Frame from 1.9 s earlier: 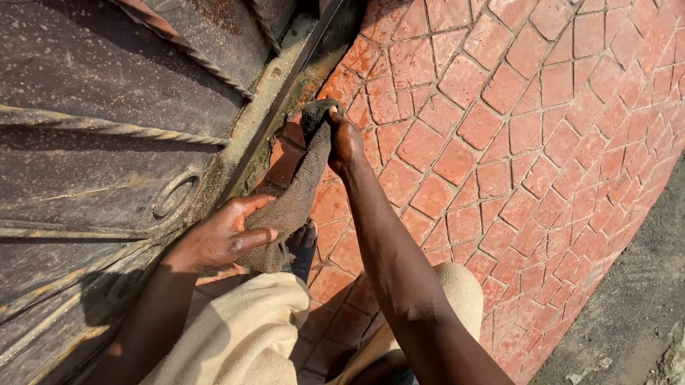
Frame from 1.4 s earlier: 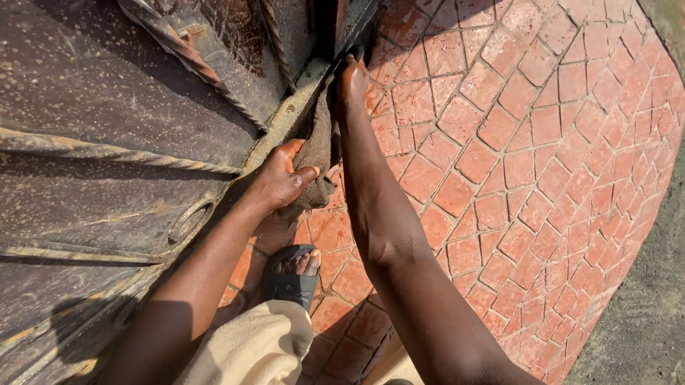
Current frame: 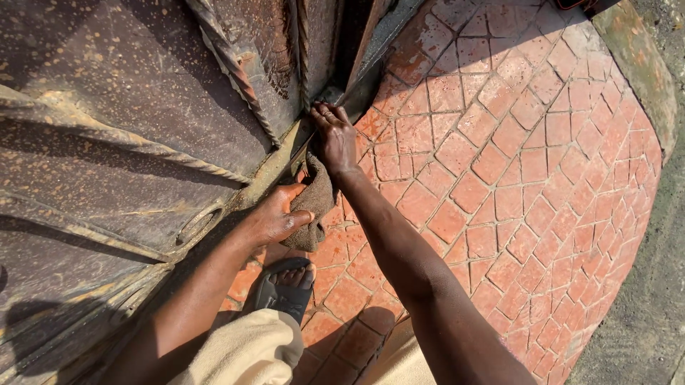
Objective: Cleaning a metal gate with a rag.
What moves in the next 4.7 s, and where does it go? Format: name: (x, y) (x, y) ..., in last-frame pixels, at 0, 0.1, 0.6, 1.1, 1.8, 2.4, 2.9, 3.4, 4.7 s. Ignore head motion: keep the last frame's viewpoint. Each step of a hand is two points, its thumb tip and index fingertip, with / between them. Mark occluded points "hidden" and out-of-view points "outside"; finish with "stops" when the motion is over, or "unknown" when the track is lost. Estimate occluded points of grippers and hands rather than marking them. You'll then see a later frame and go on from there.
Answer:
brown cleaning rag: (315, 195) (308, 202) (296, 235) (285, 244) (292, 245) (283, 274) (276, 295) (274, 298) (237, 285)
left hand: (309, 216)/(302, 184) (303, 220)/(293, 190) (292, 251)/(293, 217) (273, 263)/(273, 229) (285, 262)/(279, 229) (271, 292)/(270, 256) (266, 323)/(276, 296) (265, 327)/(283, 307) (243, 336)/(254, 286)
right hand: (326, 126)/(312, 105) (319, 139)/(309, 118) (295, 177)/(286, 164) (306, 185)/(275, 176) (318, 170)/(285, 154) (291, 212)/(267, 192) (280, 208)/(264, 195) (255, 236)/(246, 228) (231, 197)/(229, 188)

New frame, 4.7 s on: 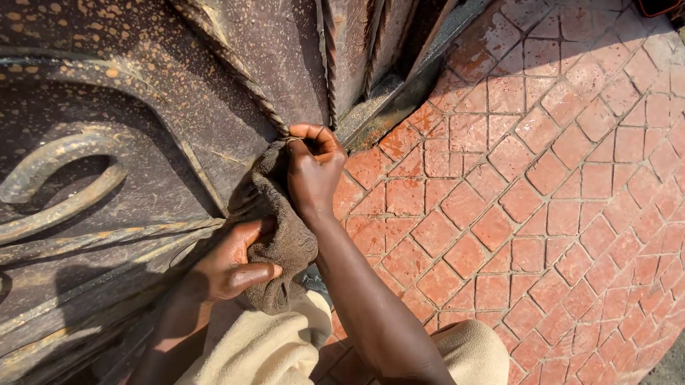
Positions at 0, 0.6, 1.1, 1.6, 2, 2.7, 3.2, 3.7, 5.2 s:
brown cleaning rag: (280, 222) (289, 237) (233, 173) (260, 240) (262, 241) (283, 217) (260, 240) (280, 222) (307, 200)
left hand: (278, 270)/(290, 235) (271, 273)/(280, 226) (229, 261)/(245, 224) (252, 261)/(248, 223) (247, 273)/(247, 229) (278, 241)/(266, 201) (248, 280)/(263, 212) (264, 261)/(268, 207) (304, 239)/(311, 198)
right hand: (292, 139)/(291, 131) (323, 151)/(322, 149) (257, 95)/(267, 57) (284, 169)/(291, 168) (287, 162)/(287, 152) (316, 150)/(319, 147) (281, 45)/outside (321, 136)/(319, 126) (344, 107)/(344, 90)

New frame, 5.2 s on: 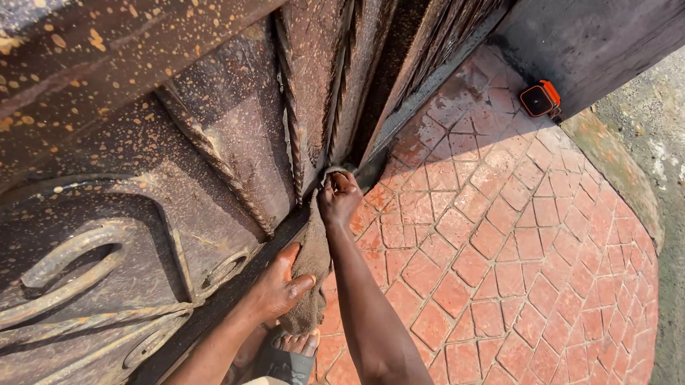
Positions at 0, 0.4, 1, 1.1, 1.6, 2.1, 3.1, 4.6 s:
brown cleaning rag: (311, 255) (319, 232) (312, 251) (312, 224) (311, 269) (321, 211) (319, 262) (292, 303)
left hand: (314, 279)/(316, 250) (316, 274)/(305, 237) (313, 275)/(305, 249) (309, 266)/(312, 248) (316, 283)/(317, 258) (317, 261)/(318, 236) (324, 275)/(330, 247) (293, 317)/(301, 295)
right hand: (333, 185)/(332, 174) (351, 108)/(353, 92) (343, 148)/(326, 153) (355, 106)/(331, 106) (331, 177)/(337, 170) (391, 68)/(398, 50) (321, 198)/(332, 183) (301, 217)/(310, 203)

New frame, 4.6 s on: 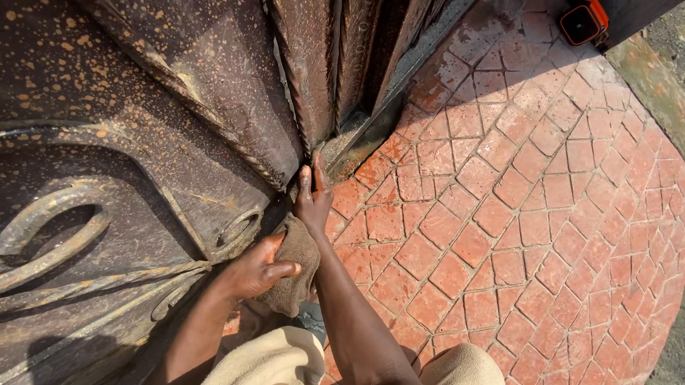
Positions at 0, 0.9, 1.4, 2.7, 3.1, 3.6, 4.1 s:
brown cleaning rag: (296, 255) (288, 248) (262, 257) (231, 282) (267, 283) (233, 269) (260, 268)
left hand: (297, 269)/(307, 246) (279, 267)/(273, 221) (259, 269)/(254, 233) (241, 324)/(236, 288) (270, 296)/(275, 278) (229, 299)/(237, 249) (256, 305)/(271, 263)
right hand: (304, 164)/(315, 148) (331, 149)/(352, 114) (257, 185)/(295, 134) (143, 200)/(205, 26) (260, 205)/(297, 161) (215, 187)/(265, 99) (295, 189)/(302, 154)

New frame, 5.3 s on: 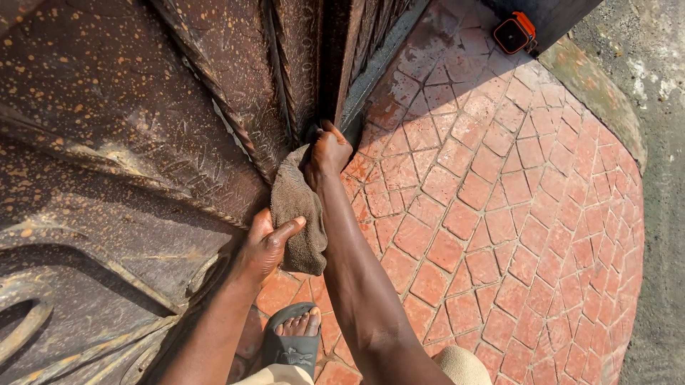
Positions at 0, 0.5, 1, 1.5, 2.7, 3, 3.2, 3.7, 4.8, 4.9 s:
brown cleaning rag: (296, 209) (295, 213) (354, 194) (275, 282) (161, 349) (203, 325) (217, 315) (182, 347) outside outside
left hand: (302, 223)/(304, 209) (299, 228)/(303, 212) (347, 217)/(338, 193) (277, 294)/(283, 271) (150, 369)/(158, 333) (178, 366)/(167, 344) (205, 348)/(188, 324) (169, 380)/(164, 342) outside outside
right hand: (325, 139)/(323, 122) (313, 149)/(316, 139) (398, 79)/(401, 73) (261, 212)/(276, 188) (195, 285)/(167, 245) (255, 251)/(242, 246) (260, 243)/(253, 229) (228, 259)/(222, 241) (228, 298)/(251, 278) (261, 283)/(266, 279)

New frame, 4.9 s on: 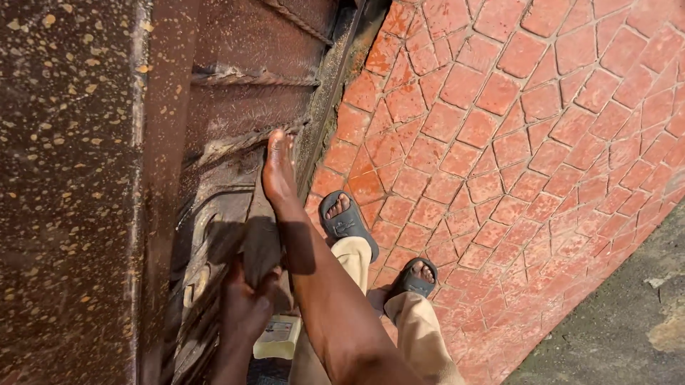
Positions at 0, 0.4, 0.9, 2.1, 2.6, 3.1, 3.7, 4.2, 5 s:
brown cleaning rag: (260, 235) (247, 234) (129, 209) outside outside (153, 286) outside outside outside
left hand: (277, 272)/(266, 256) (256, 266)/(221, 209) (82, 179)/(16, 91) outside (117, 341)/outside (190, 271)/(138, 250) outside outside outside
right hand: (275, 136)/(280, 128) (272, 175)/(258, 170) (146, 88)/(150, 112) unknown

